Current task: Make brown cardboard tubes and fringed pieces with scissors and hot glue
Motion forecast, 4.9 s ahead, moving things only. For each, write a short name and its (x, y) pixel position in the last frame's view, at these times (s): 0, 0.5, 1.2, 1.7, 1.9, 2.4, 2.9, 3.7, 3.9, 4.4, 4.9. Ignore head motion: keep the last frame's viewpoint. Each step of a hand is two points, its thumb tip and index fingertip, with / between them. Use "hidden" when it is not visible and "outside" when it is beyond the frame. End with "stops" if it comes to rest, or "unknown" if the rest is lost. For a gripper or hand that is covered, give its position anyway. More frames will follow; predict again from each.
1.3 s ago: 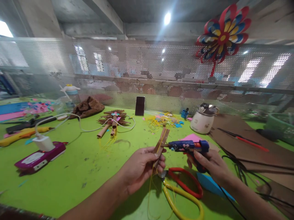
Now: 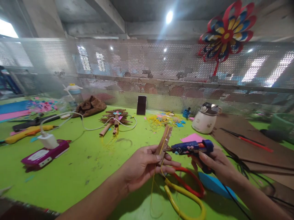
blue hot glue gun: (196, 149) (200, 145) (204, 140) (205, 137) (208, 132) (184, 152) (205, 160) stops
folded brown cardboard strip with yellow string: (164, 143) (164, 144) (165, 144) (164, 145) (164, 145) (159, 143) (166, 145) (169, 148) (168, 155) (167, 159) (167, 159)
left hand: (167, 158)/(170, 155) (166, 156)/(172, 155) (163, 158)/(169, 153) (163, 156)/(169, 153) (161, 156)/(168, 153) (158, 153)/(165, 151) (161, 155)/(168, 151) (166, 152)/(169, 162) (170, 155)/(172, 160) (174, 153)/(173, 161) (173, 154)/(171, 160)
right hand: (198, 155)/(194, 163) (200, 153)/(197, 164) (203, 146)/(200, 157) (205, 143)/(202, 153) (204, 139)/(202, 147) (187, 159)/(184, 150) (169, 139)/(170, 132) (171, 142)/(170, 135) (171, 143)/(171, 138) (169, 144)/(171, 143) (167, 146)/(170, 145)

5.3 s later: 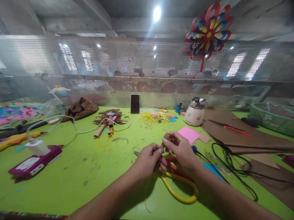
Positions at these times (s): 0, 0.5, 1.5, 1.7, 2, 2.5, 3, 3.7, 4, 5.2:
folded brown cardboard strip with yellow string: (161, 152) (162, 149) (163, 149) (162, 151) (162, 150) (161, 154) (159, 150) (154, 144) (155, 144) (164, 156)
left hand: (168, 147)/(165, 153) (167, 149)/(164, 155) (166, 148)/(164, 155) (167, 148)/(165, 154) (167, 150)/(165, 154) (164, 148)/(166, 154) (164, 148)/(163, 151) (155, 139)/(158, 140) (156, 140)/(161, 140) (171, 154)/(170, 158)
right hand: (162, 139)/(165, 140) (166, 136)/(166, 139) (163, 143)/(164, 130) (164, 143)/(164, 131) (166, 139)/(164, 132) (166, 139)/(165, 133) (165, 139)/(163, 133) (167, 139)/(170, 152) (166, 141)/(167, 148) (167, 137)/(171, 148)

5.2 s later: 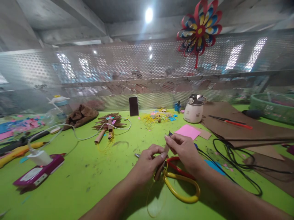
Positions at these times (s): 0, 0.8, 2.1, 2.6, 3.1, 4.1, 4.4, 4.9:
folded brown cardboard strip with yellow string: (163, 156) (157, 149) (155, 142) (159, 154) (160, 155) stops
left hand: (169, 154)/(169, 158) (158, 143)/(162, 144) (129, 132)/(129, 128) (161, 163)/(159, 168) unknown
right hand: (164, 137)/(169, 148) (161, 141)/(160, 152) (164, 147)/(162, 150) (166, 161)/(159, 159) (178, 170)/(163, 152) (173, 164)/(165, 144) (166, 163)/(160, 150) (167, 163)/(163, 155)

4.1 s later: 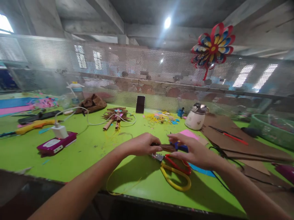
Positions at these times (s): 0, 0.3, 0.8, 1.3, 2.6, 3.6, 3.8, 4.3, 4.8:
blue hot glue gun: (181, 147) (181, 147) (181, 147) (181, 147) (181, 147) (188, 138) (187, 143) stops
folded brown cardboard strip with yellow string: (164, 147) (164, 147) (163, 148) (162, 149) (150, 128) (153, 132) (154, 134) (156, 138) (156, 139)
left hand: (162, 149)/(159, 154) (161, 149)/(158, 154) (160, 150)/(158, 155) (160, 151)/(159, 155) (151, 128)/(155, 129) (153, 132)/(155, 133) (155, 133)/(155, 135) (157, 136)/(158, 139) (158, 137)/(157, 141)
right hand: (173, 153)/(168, 138) (167, 153)/(163, 143) (167, 154)/(164, 148) (166, 155)/(163, 151) (169, 195)/(168, 201) (187, 144)/(181, 145) (188, 151)/(180, 151) (186, 146)/(187, 156) (187, 147)/(185, 154)

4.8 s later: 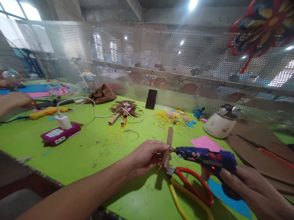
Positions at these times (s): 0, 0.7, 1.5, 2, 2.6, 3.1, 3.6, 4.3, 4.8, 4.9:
blue hot glue gun: (211, 159) (212, 164) (213, 160) (211, 158) (211, 164) (210, 160) (209, 159) (209, 157) (206, 157) (205, 161)
right hand: (214, 171)/(207, 178) (218, 177)/(215, 196) (218, 171)/(216, 191) (215, 168)/(214, 187) (220, 176)/(216, 199) (216, 171)/(213, 191) (218, 170)/(214, 193) (219, 167)/(215, 190) (214, 165)/(209, 187) (213, 170)/(208, 193)

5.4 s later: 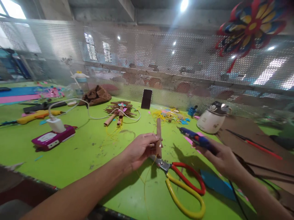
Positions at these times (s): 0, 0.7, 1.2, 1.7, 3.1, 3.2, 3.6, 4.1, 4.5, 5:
blue hot glue gun: (198, 140) (190, 154) stops
folded brown cardboard strip with yellow string: (159, 138) (163, 139) (163, 141) (162, 144) (164, 146) (164, 145) (163, 144) (163, 146) (164, 147) (161, 148)
left hand: (162, 138)/(160, 142) (167, 141)/(168, 140) (166, 138)/(167, 145) (165, 139)/(164, 146) (169, 145)/(169, 152) (169, 144)/(168, 149) (166, 140)/(165, 144) (166, 141)/(165, 143) (172, 147)/(170, 148) (161, 138)/(158, 141)
right hand: (199, 148)/(194, 145) (164, 162)/(165, 139) (169, 160)/(167, 142) (167, 163)/(167, 144) (170, 156)/(165, 144) (171, 156)/(165, 144) (171, 160)/(167, 144) (172, 154)/(170, 142) (169, 156)/(165, 142) unknown

